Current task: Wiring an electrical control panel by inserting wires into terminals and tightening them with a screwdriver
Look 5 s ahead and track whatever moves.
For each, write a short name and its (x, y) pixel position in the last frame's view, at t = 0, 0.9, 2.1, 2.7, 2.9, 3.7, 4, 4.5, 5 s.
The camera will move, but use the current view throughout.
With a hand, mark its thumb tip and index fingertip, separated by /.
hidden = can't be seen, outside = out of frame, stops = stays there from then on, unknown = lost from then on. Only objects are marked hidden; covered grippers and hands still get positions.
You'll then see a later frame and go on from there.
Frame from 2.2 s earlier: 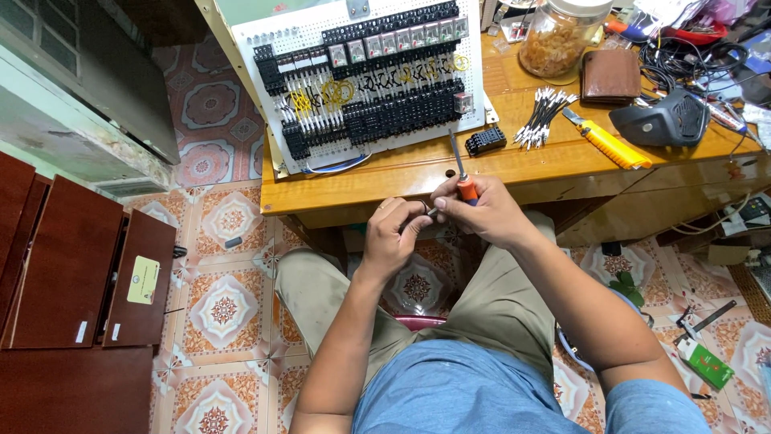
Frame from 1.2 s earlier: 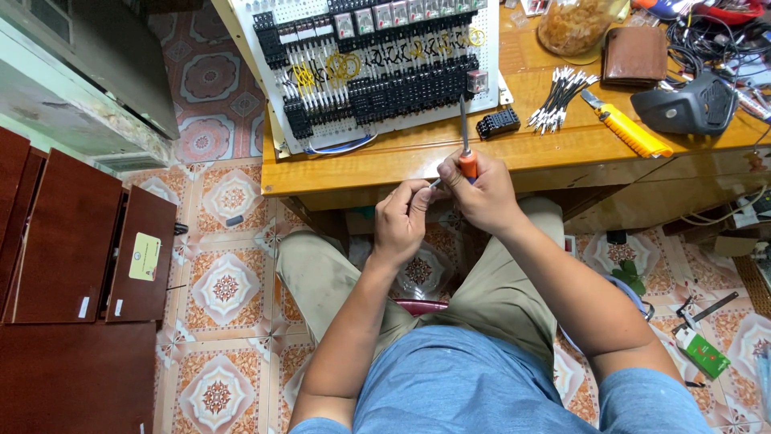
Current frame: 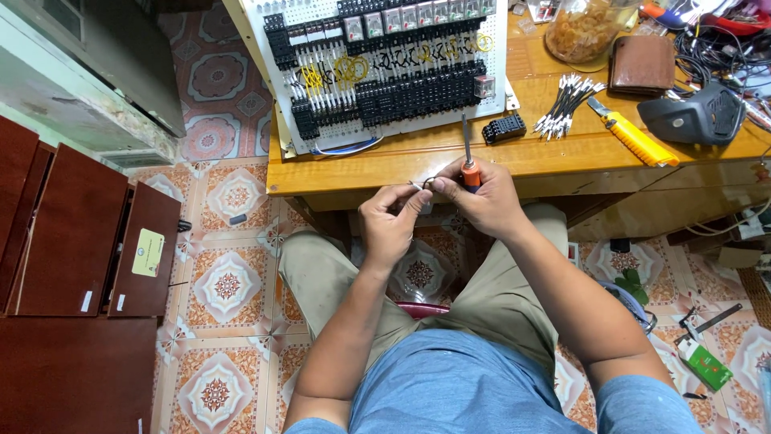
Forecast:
orange and blue screwdriver: (470, 169) (435, 134) (462, 126) (405, 103) (391, 104) (367, 91) (372, 91) (376, 94) (377, 97)
short black wire with white ends: (426, 182) (396, 122) (360, 64) (359, 68) (360, 66) (356, 66) (360, 67) (365, 69) (365, 71)
left hand: (431, 192)/(424, 188) (397, 128)/(395, 129) (362, 64)/(359, 67) (366, 68)/(358, 63) (367, 68)/(359, 63) (352, 72)/(359, 72) (363, 65)/(363, 64) stops
right hand: (434, 179)/(437, 177) (404, 145)/(404, 143) (438, 137)/(440, 131) (411, 112)/(419, 103) (394, 114)/(400, 103) (357, 101)/(353, 94) (376, 105)/(361, 95) (371, 110)/(371, 103) (362, 117)/(373, 109)

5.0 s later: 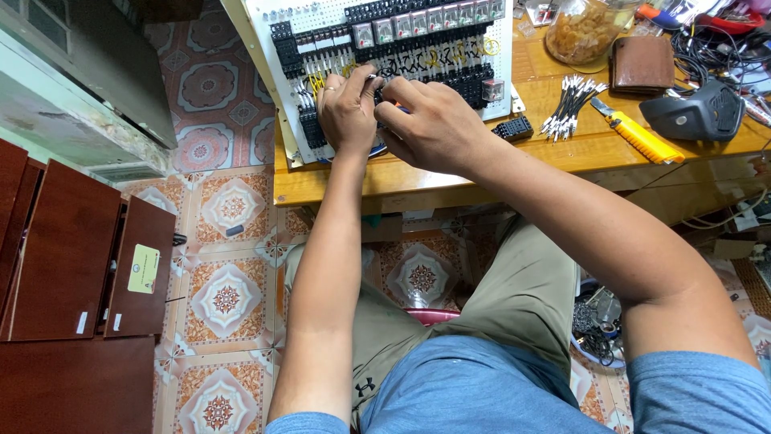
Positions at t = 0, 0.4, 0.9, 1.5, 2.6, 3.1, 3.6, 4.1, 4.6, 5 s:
orange and blue screwdriver: (395, 105) (392, 101) (394, 106) (397, 106) (396, 103) (396, 102) (397, 104) (394, 103) (400, 84) (401, 86)
right hand: (380, 125)/(391, 116) (401, 119)/(384, 109) (374, 133)/(387, 117) (381, 121)/(389, 115) (373, 129)/(395, 115) (380, 117)/(392, 113) (379, 120)/(391, 115) (389, 116)/(386, 111) (402, 107)/(395, 95) (395, 105)/(397, 100)

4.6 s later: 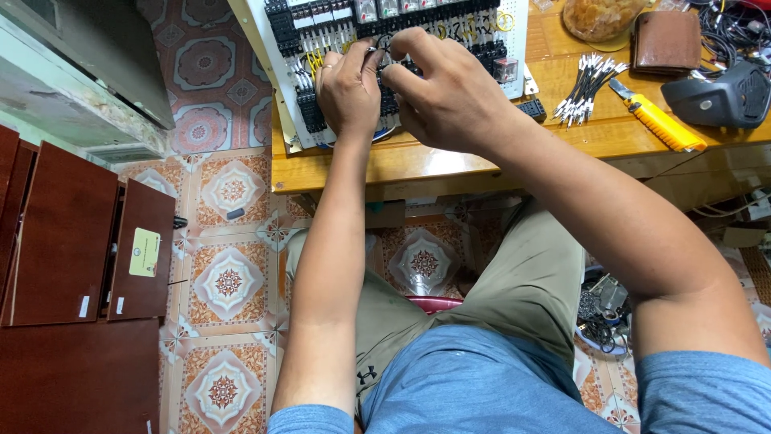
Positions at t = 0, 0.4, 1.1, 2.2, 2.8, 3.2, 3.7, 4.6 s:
orange and blue screwdriver: (406, 65) (407, 67) (401, 78) (395, 85) (399, 87) (402, 89) (405, 91) (490, 134)
right hand: (408, 91)/(400, 77) (400, 88)/(402, 83) (386, 94)/(394, 90) (398, 95)/(389, 84) (396, 105)/(381, 69) (383, 97)/(370, 65) (405, 98)/(421, 89) (513, 121)/(517, 125)

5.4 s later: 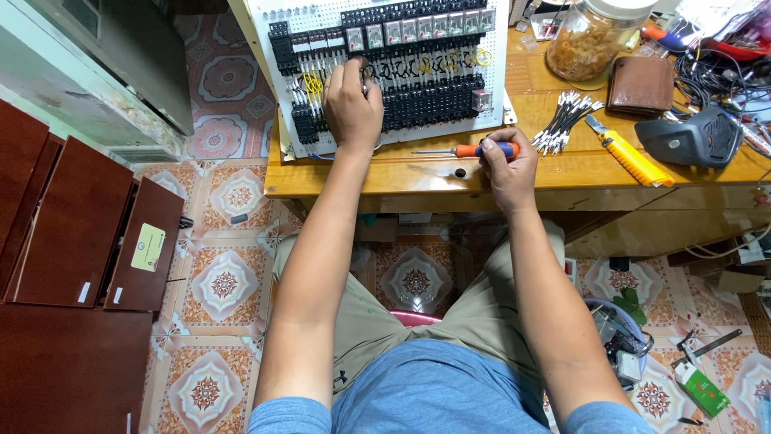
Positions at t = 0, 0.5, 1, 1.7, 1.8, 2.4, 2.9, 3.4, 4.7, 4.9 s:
left hand: (363, 78)/(365, 65) (381, 72)/(367, 73) (359, 66)/(357, 74) (362, 76)/(358, 67) (363, 76)/(362, 72) (356, 73)/(349, 66) (361, 74)/(358, 71) (362, 70)/(357, 65) (362, 79)/(362, 77) (361, 81)/(362, 77)

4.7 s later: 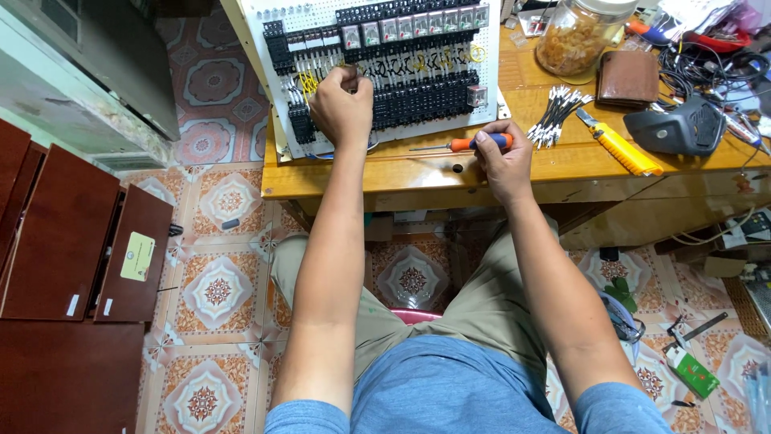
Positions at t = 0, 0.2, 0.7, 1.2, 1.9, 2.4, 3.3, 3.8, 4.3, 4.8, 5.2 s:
orange and blue screwdriver: (459, 145) (457, 137) (405, 67) (369, 51) (358, 58) hidden hidden hidden hidden hidden hidden
right hand: (479, 134)/(483, 137) (479, 127)/(484, 129) (411, 64)/(427, 57) (369, 50)/(383, 39) (367, 65)/(363, 47) (371, 64)/(357, 52) (366, 58)/(342, 45) (369, 57)/(357, 44) (373, 56)/(366, 44) stops

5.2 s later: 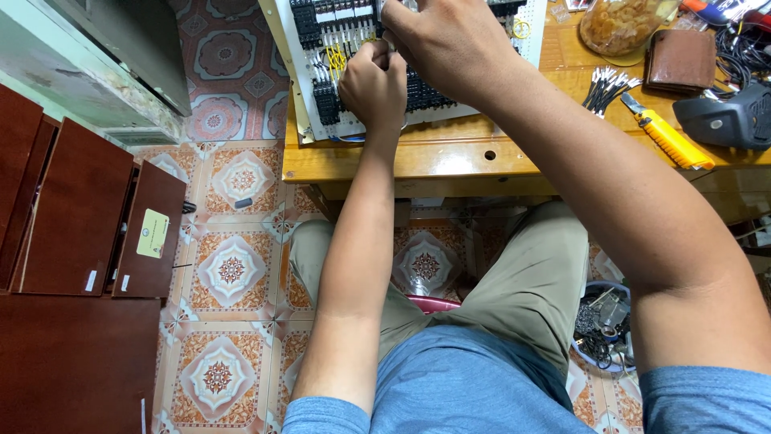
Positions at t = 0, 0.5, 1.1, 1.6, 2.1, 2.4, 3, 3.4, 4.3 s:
left hand: (391, 54)/(399, 60) (395, 46)/(399, 51) (390, 46)/(397, 53) (389, 50)/(393, 65) (391, 49)/(392, 49) (392, 40)/(394, 47) (391, 43)/(390, 44) stops
right hand: (414, 38)/(410, 24) (411, 39)/(410, 27) (416, 38)/(404, 22) (412, 53)/(405, 47) (409, 50)/(399, 36) (403, 35)/(393, 20) (402, 27)/outside (407, 34)/(401, 25) (531, 126)/(533, 134)

